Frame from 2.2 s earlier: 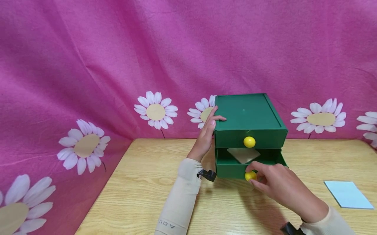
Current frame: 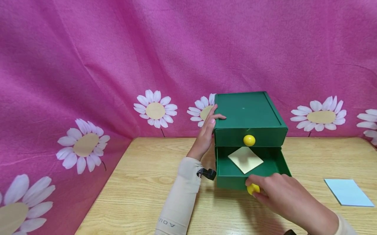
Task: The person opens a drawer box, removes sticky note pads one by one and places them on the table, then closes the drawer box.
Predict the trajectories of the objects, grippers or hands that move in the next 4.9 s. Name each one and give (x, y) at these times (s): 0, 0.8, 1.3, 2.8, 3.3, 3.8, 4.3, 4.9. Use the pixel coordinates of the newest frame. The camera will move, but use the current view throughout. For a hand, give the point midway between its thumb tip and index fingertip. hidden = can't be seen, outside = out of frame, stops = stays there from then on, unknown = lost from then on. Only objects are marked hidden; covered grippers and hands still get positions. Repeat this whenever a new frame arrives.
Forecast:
green plastic drawer with yellow knob: (245, 178) (246, 183) (246, 188) (251, 194) stops
yellow sticky note pad: (245, 159) (245, 159) (245, 159) (245, 159) (245, 159) (245, 159) (245, 170) (244, 169)
right hand: (249, 192) (251, 199) (251, 204) (252, 194) (253, 179) (251, 171) (247, 175) (246, 176)

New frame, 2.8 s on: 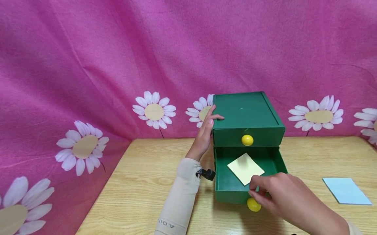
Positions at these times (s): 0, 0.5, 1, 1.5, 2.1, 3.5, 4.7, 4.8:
right hand: (250, 193) (251, 178) (250, 170) (246, 174) (245, 175) (247, 174) (246, 162) (245, 161)

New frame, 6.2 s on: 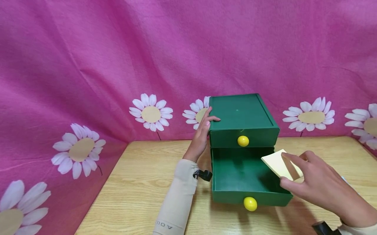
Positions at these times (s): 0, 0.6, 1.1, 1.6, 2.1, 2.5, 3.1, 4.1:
yellow sticky note pad: (282, 165) (290, 163) (300, 161) (301, 167) (298, 177) (298, 180) (298, 184) (302, 185)
right hand: (279, 165) (288, 160) (297, 159) (297, 171) (296, 180) (297, 185) (298, 190) (300, 191)

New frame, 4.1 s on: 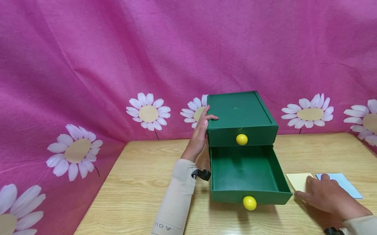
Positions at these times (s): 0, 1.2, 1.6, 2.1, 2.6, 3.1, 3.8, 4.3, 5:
yellow sticky note pad: (301, 183) (306, 183) (305, 183) (303, 183) (302, 182) (307, 188) stops
right hand: (300, 188) (303, 186) (304, 187) (304, 188) (303, 187) (299, 182) (283, 160) (282, 157) (278, 156)

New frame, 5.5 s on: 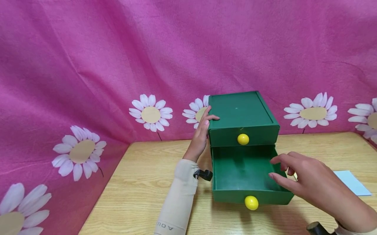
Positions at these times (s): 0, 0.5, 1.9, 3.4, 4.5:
green plastic drawer with yellow knob: (250, 192) (250, 192) (247, 192) (245, 183) (242, 170)
right hand: (270, 169) (262, 184) (247, 213) (246, 198) (243, 181)

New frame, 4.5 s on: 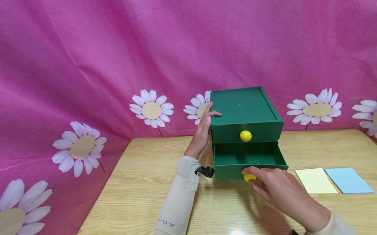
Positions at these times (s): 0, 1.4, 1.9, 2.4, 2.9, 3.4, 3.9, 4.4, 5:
green plastic drawer with yellow knob: (244, 167) (241, 156) (239, 153) (238, 150) (239, 149) stops
right hand: (245, 178) (243, 164) (241, 159) (240, 156) (240, 156) (240, 155) stops

